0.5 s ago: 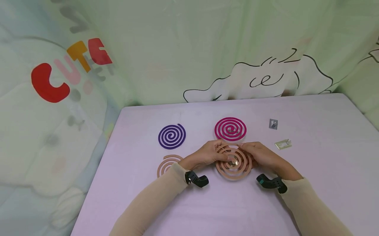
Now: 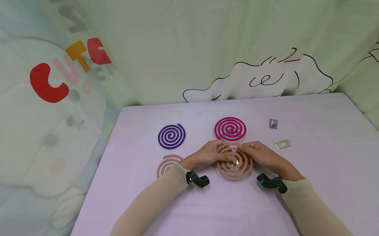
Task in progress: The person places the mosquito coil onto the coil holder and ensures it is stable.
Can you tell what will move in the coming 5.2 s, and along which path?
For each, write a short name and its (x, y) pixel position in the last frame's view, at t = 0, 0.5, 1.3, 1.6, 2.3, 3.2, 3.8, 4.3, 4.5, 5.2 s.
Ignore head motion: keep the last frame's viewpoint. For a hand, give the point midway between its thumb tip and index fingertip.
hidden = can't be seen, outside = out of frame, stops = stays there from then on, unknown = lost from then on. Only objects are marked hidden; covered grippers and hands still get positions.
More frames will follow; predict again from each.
right hand: (248, 151) (244, 153) (246, 155) (247, 155) (251, 156) (252, 155) stops

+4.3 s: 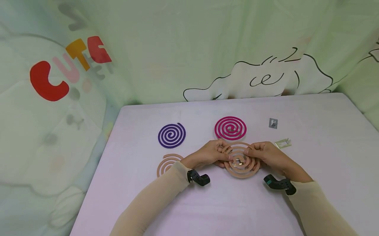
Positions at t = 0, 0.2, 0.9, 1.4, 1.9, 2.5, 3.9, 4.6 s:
left hand: (241, 155) (241, 155) (241, 156) (240, 156) (240, 155) (239, 155) (220, 131) (180, 112)
right hand: (254, 154) (254, 154) (254, 155) (254, 155) (253, 154) (252, 149) (265, 128) (289, 109)

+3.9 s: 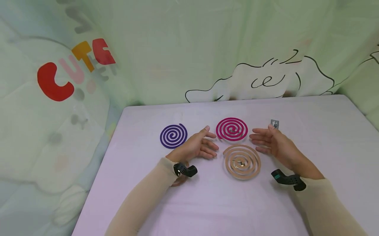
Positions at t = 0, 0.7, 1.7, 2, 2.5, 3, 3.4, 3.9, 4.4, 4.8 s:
left hand: (222, 132) (182, 113) (174, 125) (176, 127) (177, 131) (177, 131) (178, 131) (179, 128) (183, 129) (185, 128)
right hand: (266, 129) (290, 110) (288, 120) (286, 121) (282, 125) (281, 125) (282, 122) stops

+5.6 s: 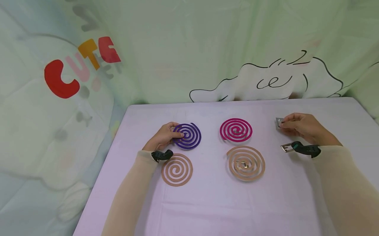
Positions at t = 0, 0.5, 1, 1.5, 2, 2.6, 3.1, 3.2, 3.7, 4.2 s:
purple mosquito coil: (187, 136) (187, 136) (187, 136) (189, 135) (188, 136) (189, 135) (193, 133) (194, 133) (196, 133) (197, 132)
square silver coil holder: (280, 122) (281, 123) (279, 125) (281, 122) (283, 121) (281, 120) (275, 119) (273, 118) (262, 119) (250, 123)
left hand: (191, 131) (191, 130) (192, 130) (192, 130) (192, 130) (194, 129) (197, 128) (197, 128) (199, 128) (202, 129)
right hand: (287, 124) (287, 125) (287, 126) (287, 124) (289, 124) (288, 122) (283, 121) (281, 121) (271, 122) (259, 126)

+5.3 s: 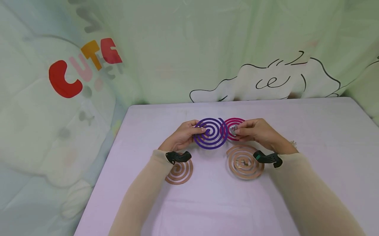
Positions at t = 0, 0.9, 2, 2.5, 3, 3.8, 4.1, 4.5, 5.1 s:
purple mosquito coil: (210, 133) (218, 135) (221, 136) (222, 137) (221, 138) (221, 138) (221, 138) (220, 137) (217, 135)
square silver coil holder: (234, 130) (224, 134) (222, 136) (221, 136) (221, 137) (220, 138) (220, 138) (218, 137) (216, 136)
left hand: (213, 128) (221, 129) (224, 130) (225, 131) (225, 132) (224, 133) (224, 134) (224, 133) (220, 131)
right hand: (244, 132) (235, 135) (231, 136) (229, 136) unknown

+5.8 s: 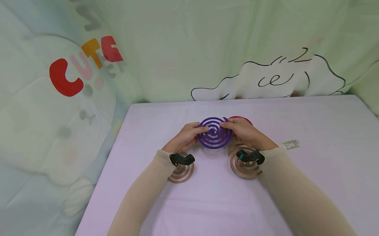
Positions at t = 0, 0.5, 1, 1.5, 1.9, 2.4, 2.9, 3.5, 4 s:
purple mosquito coil: (214, 133) (211, 131) (205, 131) stops
square silver coil holder: (214, 133) (211, 132) (204, 131) stops
left hand: (217, 128) (215, 127) (210, 127) (208, 128) (206, 129) (208, 128) (209, 128) stops

